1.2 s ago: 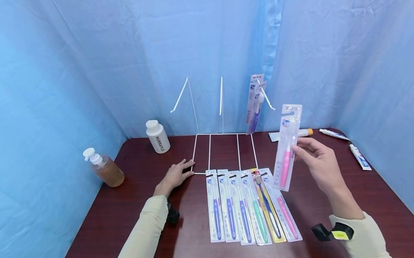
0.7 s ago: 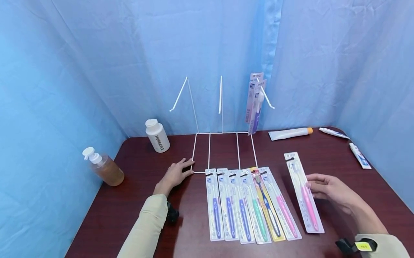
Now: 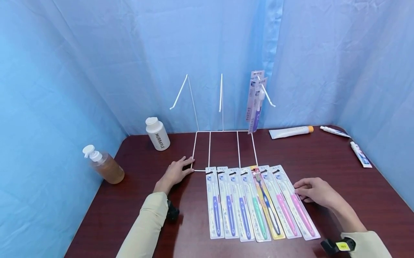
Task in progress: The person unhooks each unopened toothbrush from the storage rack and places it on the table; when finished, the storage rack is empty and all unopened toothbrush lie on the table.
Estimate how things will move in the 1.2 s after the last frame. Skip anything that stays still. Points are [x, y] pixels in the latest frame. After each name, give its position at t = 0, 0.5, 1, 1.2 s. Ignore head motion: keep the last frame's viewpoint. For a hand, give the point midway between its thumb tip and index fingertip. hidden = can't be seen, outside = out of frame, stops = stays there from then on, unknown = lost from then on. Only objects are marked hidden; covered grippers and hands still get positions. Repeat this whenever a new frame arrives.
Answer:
right hand: [297, 189] [284, 147] [269, 108] [267, 102]

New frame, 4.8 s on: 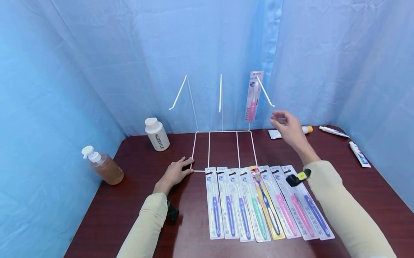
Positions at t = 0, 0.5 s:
right hand: [274, 117] [260, 97]

